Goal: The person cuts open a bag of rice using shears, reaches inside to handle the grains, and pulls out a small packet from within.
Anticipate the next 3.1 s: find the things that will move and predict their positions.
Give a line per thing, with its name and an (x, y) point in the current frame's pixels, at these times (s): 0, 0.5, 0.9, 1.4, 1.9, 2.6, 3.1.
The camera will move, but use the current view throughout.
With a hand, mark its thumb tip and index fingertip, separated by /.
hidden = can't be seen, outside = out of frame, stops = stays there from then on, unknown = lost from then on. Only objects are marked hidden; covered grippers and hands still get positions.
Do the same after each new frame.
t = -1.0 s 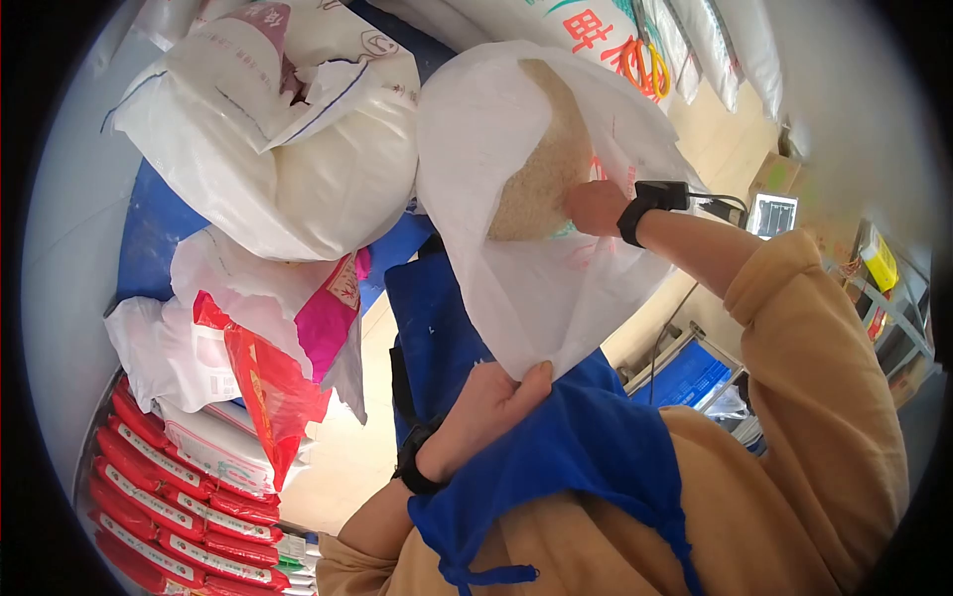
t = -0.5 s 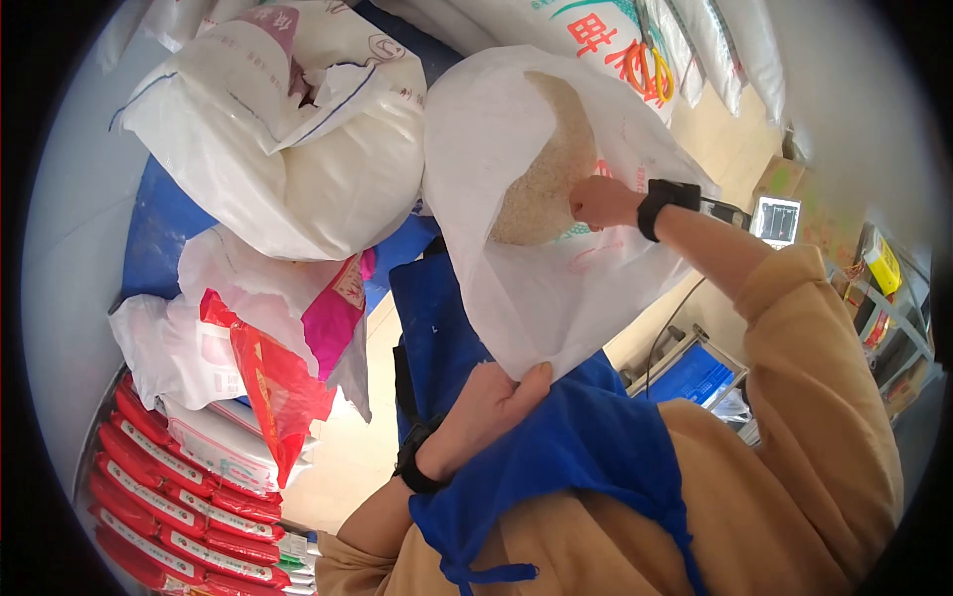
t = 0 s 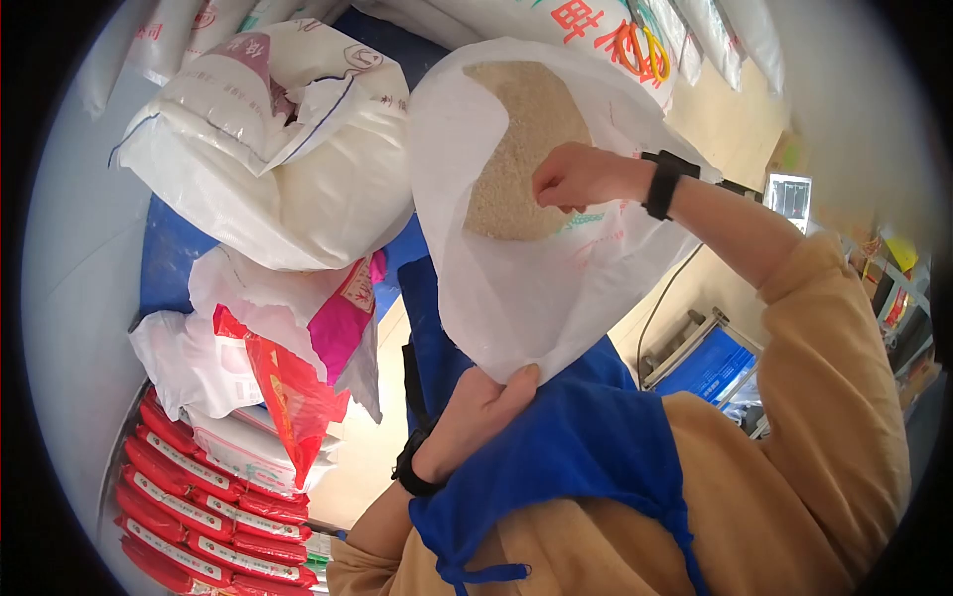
open white bag of rice: (536, 201) (530, 205) (533, 205) (543, 205) (554, 193) (562, 202) (566, 200)
left hand: (530, 369)/(533, 366) (526, 369)/(533, 361) (529, 367)/(537, 364) (528, 369)/(529, 369) (524, 361)/(518, 394) (530, 358)/(520, 397) (535, 370)/(519, 412)
right hand: (547, 199)/(551, 206) (501, 226)/(507, 225) (503, 233)/(496, 229) (521, 168)/(515, 166) (540, 86)/(541, 78) (566, 179)/(563, 174) (655, 104)/(653, 100)

